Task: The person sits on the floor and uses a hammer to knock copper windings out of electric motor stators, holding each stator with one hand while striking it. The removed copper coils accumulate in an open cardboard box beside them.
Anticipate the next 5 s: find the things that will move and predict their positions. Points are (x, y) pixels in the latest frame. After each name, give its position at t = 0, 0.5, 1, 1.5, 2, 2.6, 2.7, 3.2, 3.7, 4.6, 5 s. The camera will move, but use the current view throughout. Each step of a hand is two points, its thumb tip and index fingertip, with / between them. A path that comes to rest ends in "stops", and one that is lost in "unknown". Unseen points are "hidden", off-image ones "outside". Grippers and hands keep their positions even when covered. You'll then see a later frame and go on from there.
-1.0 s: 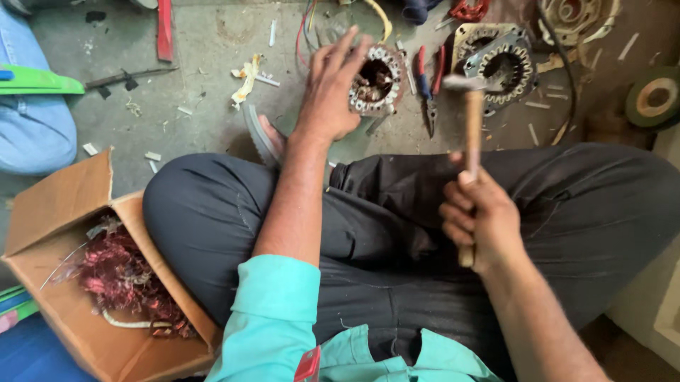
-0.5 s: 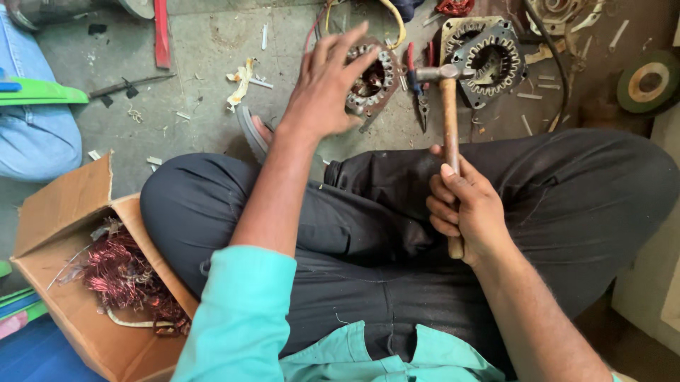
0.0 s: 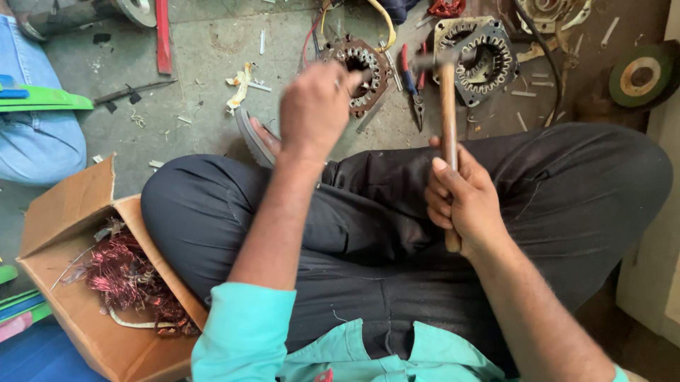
wooden-handled hammer: (448, 129) (426, 39) (412, 48) (397, 53) (409, 48) (455, 85) (451, 102) (426, 122) (402, 126) (408, 130) (403, 124)
motor stator with copper windings and lead wires: (356, 76) (356, 76) (354, 74) (349, 71) (354, 62) stops
thin metal punch: (358, 81) (315, 102) (332, 108) (324, 100) (336, 84) (344, 78) (346, 79) (350, 79) (355, 84) (352, 89) (350, 92)
left hand: (360, 75)/(341, 80) (291, 55)/(314, 62) (315, 54)/(336, 65) (306, 47)/(326, 64) (329, 63)/(325, 66) (350, 76)/(342, 68) (349, 76)/(343, 68) (338, 85)/(347, 71) (344, 82)/(347, 78) (342, 77)/(348, 70) (353, 94)/(355, 68)
right hand: (435, 162)/(429, 141) (390, 48)/(413, 37) (381, 46)/(387, 32) (371, 61)/(376, 43) (385, 59)/(388, 42) (443, 137)/(441, 119) (439, 160)/(440, 139) (422, 179)/(431, 149) (412, 174)/(425, 130) (418, 171)/(424, 130) (413, 167)/(420, 126)

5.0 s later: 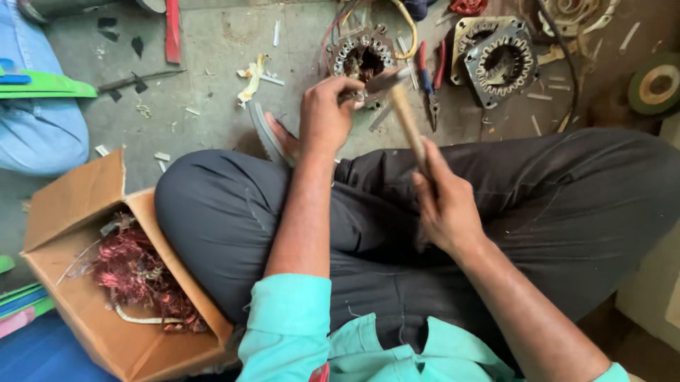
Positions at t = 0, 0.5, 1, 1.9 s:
wooden-handled hammer: (411, 133) (417, 129) (483, 147) (406, 139)
thin metal punch: (358, 97) (363, 90) (367, 84) hidden
left hand: (361, 100)/(364, 74) (357, 102)/(332, 6) (374, 104)/(327, 37) (386, 104)/(338, 34)
right hand: (420, 176)/(429, 135) (426, 179)/(436, 138) (451, 179)/(466, 145) (427, 181)/(429, 145)

